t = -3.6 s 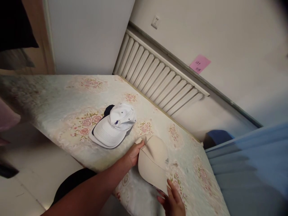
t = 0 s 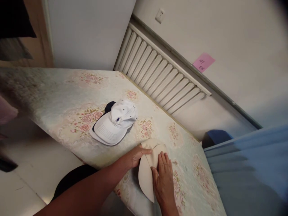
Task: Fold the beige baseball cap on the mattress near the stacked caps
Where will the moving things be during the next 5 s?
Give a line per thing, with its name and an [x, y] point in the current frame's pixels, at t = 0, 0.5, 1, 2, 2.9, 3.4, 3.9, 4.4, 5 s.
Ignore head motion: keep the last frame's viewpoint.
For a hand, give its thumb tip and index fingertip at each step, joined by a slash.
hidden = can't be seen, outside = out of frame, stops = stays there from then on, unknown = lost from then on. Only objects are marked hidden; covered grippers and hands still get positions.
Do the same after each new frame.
beige baseball cap: [151, 165] [150, 164] [149, 164] [147, 164] [152, 164] [153, 165] [152, 159] [152, 153] [159, 154]
right hand: [154, 167]/[159, 154] [149, 171]/[155, 157] [153, 161]/[157, 149] [149, 160]/[150, 148] [152, 200]/[162, 184] [159, 191]/[160, 176] [153, 193]/[149, 185] [157, 186]/[156, 180] [171, 185]/[171, 180]

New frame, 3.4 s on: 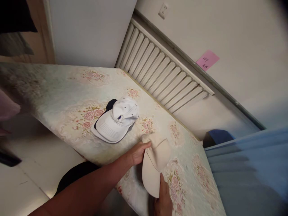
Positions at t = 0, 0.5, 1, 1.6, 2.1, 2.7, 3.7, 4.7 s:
beige baseball cap: [154, 163] [153, 158] [154, 151] [160, 152] [161, 151] [161, 151] [163, 170] [165, 177]
left hand: [153, 144]/[157, 145] [151, 140]/[154, 141] [151, 143]/[157, 143] [150, 139]/[154, 138] [154, 147]/[157, 144] [156, 153]/[158, 145] [157, 183]/[158, 173] [144, 185]/[143, 183]
right hand: [159, 189]/[160, 174] [154, 190]/[150, 182] [158, 184]/[156, 178] [172, 184]/[172, 178] [172, 169]/[169, 165] [163, 164]/[164, 160] [163, 190]/[163, 179] [170, 196]/[165, 179]

